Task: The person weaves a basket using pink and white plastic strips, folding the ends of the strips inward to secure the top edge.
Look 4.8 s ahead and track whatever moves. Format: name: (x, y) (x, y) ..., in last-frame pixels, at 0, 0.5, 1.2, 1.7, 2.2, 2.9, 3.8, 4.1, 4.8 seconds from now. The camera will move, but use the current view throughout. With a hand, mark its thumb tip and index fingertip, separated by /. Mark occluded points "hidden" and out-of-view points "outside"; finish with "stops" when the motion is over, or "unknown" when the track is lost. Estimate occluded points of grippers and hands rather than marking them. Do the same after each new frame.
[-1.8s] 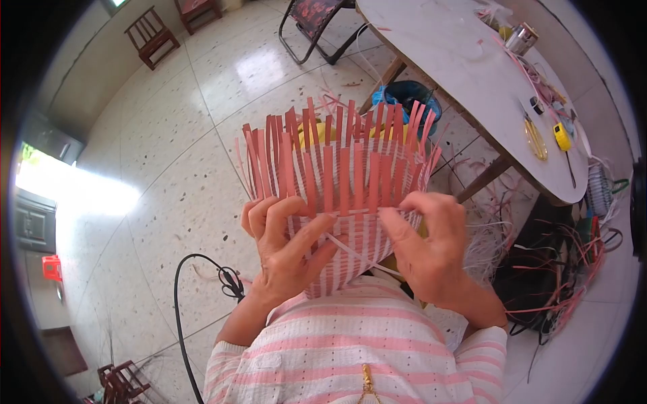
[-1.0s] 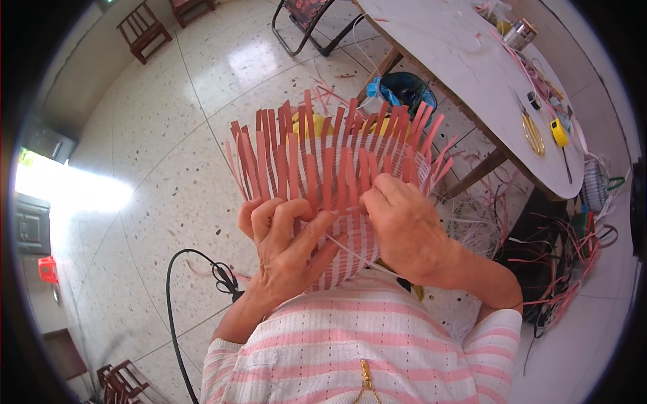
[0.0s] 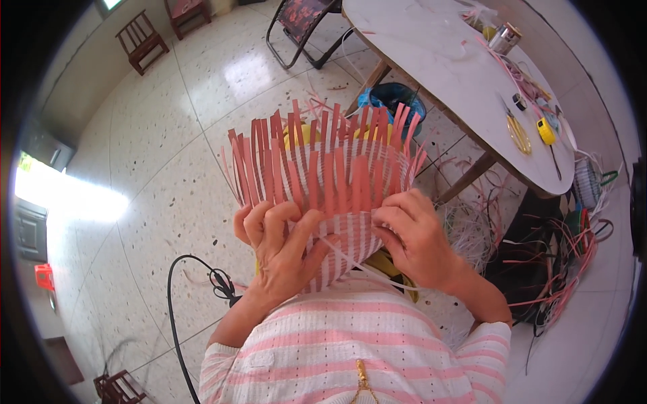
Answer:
white plastic weaving strip: (358, 265) (392, 260) (379, 208) (409, 205) (391, 187) (400, 197) (410, 199) (399, 205) (370, 214)
left hand: (330, 242)/(317, 220) (354, 236)/(345, 209) (352, 238)/(348, 212) (352, 238)/(346, 214) (350, 239)/(342, 215) (347, 240)/(340, 217) (348, 240)/(343, 218) (341, 250)/(320, 215) (318, 246)/(297, 208)
right hand: (382, 231)/(377, 218) (402, 220)/(401, 208) (408, 218)/(404, 204) (420, 205)/(413, 202) (406, 190)/(406, 189) (421, 196)/(417, 194) (419, 203)/(415, 200) (400, 223)/(407, 203) (385, 220)/(376, 209)

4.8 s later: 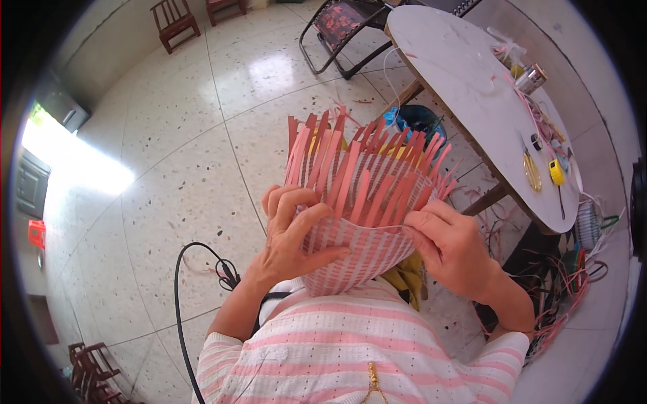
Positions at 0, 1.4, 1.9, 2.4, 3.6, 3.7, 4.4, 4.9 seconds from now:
white plastic weaving strip: (402, 227) (366, 187) (399, 220) (408, 193) (423, 216) (425, 215) (433, 225) (444, 213)
left hand: (344, 251)/(334, 211) (348, 251)/(343, 222) (345, 248)/(340, 220) (349, 250)/(339, 216) (344, 248)/(339, 219) (344, 248)/(339, 219) (345, 250)/(338, 218) (356, 255)/(347, 217)
right hand: (414, 235)/(408, 223) (381, 164)/(376, 157) (413, 223)/(415, 227) (433, 180)/(430, 174) (441, 216)/(442, 211) (440, 214)/(440, 209) (441, 237)/(437, 232) (391, 252)/(394, 221)

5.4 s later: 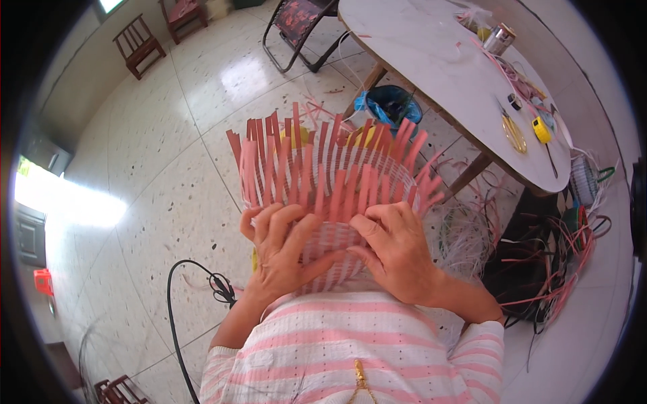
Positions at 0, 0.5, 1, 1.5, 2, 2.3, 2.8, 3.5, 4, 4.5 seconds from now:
pink and white woven basket: (329, 207) (310, 200) (318, 188) (358, 205) (355, 213) (345, 213) (344, 218) (340, 211) (341, 213) (351, 215)
white plastic weaving strip: (417, 177) (426, 161) (426, 161) (426, 161) (447, 203) (406, 209) (398, 229) (402, 237) (405, 240) (403, 223)
left hand: (334, 252)/(313, 220) (269, 224)/(241, 201) (219, 194)/(220, 164) (330, 212)/(307, 148) (361, 239)/(356, 195) (352, 250)/(350, 215) (382, 254)/(390, 217) (380, 244)/(400, 224) (381, 243)/(399, 224) (362, 247)/(353, 228)
right hand: (359, 251)/(355, 225) (403, 190)/(396, 189) (411, 174)/(389, 164) (418, 241)/(414, 206) (434, 213)/(438, 198) (405, 212)/(407, 204) (407, 231)/(407, 227) (412, 238)/(404, 234) (416, 241)/(410, 240) (409, 234)/(406, 233)

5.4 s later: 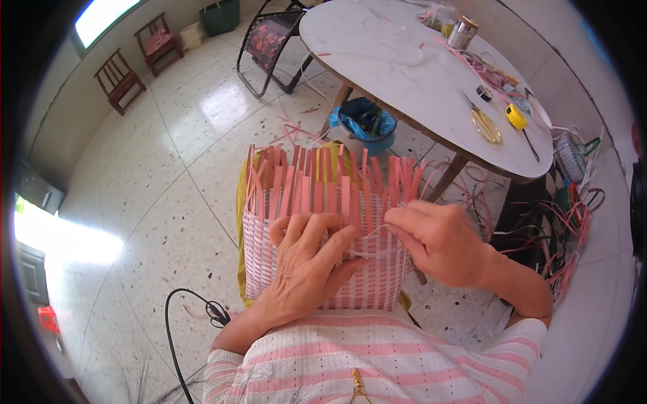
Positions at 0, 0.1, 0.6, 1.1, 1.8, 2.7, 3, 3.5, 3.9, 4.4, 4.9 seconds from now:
white plastic weaving strip: (382, 227) (374, 218) (354, 243) (401, 237) (384, 219) (405, 223) (421, 213) (408, 232) (392, 235) (351, 237) (361, 203)
left hand: (355, 265)/(358, 232) (357, 265)/(359, 233) (358, 265)/(356, 233) (352, 270)/(358, 234) (344, 267)/(353, 233) (344, 264)/(350, 234) (346, 264)/(350, 235) (357, 272)/(357, 236) (352, 271)/(353, 232) (328, 266)/(311, 221) (336, 264)/(328, 222)
right hand: (396, 233)/(392, 226) (395, 221)/(388, 213) (382, 217)/(384, 215) (414, 239)/(410, 234) (412, 211)/(411, 211) (424, 226)/(420, 221) (436, 213)/(434, 212) (414, 244)/(417, 219) (398, 260)/(402, 228) (371, 246)/(369, 230) (385, 201)/(382, 192)

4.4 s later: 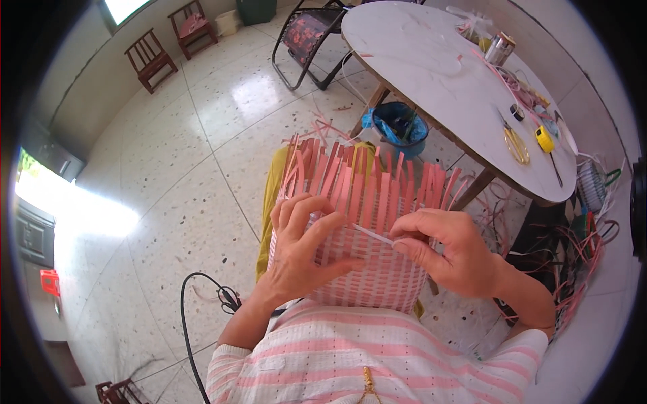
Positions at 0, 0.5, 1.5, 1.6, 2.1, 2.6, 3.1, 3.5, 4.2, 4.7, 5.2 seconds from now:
white plastic weaving strip: (382, 238) (394, 206) (368, 188) (379, 192) (393, 197) (373, 194) (406, 239) (407, 243) (400, 204) (407, 215) (426, 241)
left hand: (352, 264)/(343, 218) (361, 263)/(359, 221) (361, 267)/(359, 217) (360, 265)/(358, 217) (359, 263)/(357, 216) (358, 262)/(352, 214) (361, 264)/(353, 221) (372, 272)/(379, 232) (377, 265)/(382, 228) (376, 268)/(380, 229) (373, 268)/(377, 229)
right hand: (401, 249)/(400, 234) (418, 207)/(416, 198) (375, 173)/(384, 176) (388, 180)/(397, 184) (407, 192)/(414, 189) (388, 168)/(391, 163) (420, 246)/(422, 244) (422, 247)/(419, 246) (407, 194)/(410, 193) (409, 202)/(412, 207) (440, 244)/(444, 239)

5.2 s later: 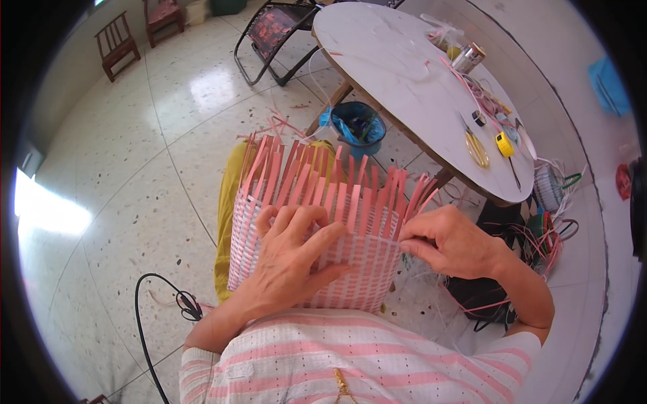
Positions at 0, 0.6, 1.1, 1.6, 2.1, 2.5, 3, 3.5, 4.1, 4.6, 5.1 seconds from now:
pink and white woven basket: (318, 228) (321, 229) (322, 230) (327, 232) (324, 233) (326, 233) (319, 231) (303, 225) (302, 235) stops
white plastic weaving strip: (392, 241) (382, 213) (404, 238) (400, 220) (413, 229) (402, 234) (398, 251) (388, 187) (388, 187) (342, 216) (339, 228)
left hand: (339, 270)/(343, 230) (340, 269)/(340, 228) (337, 271)/(336, 231) (337, 272)/(336, 231) (335, 270)/(337, 232) (346, 275)/(350, 228) (327, 256)/(321, 216) (286, 223)/(259, 187) (306, 241)/(299, 195) (323, 235)/(313, 199) (322, 243)/(320, 213)
right hand: (407, 244)/(410, 239) (413, 204)/(411, 202) (422, 244)/(414, 239) (432, 218)/(430, 219) (424, 244)/(419, 240) (387, 267)/(391, 228) (392, 265)/(396, 244) (369, 228)/(356, 218) (348, 286)/(362, 247) (355, 211)/(348, 213) (351, 228)/(348, 229)

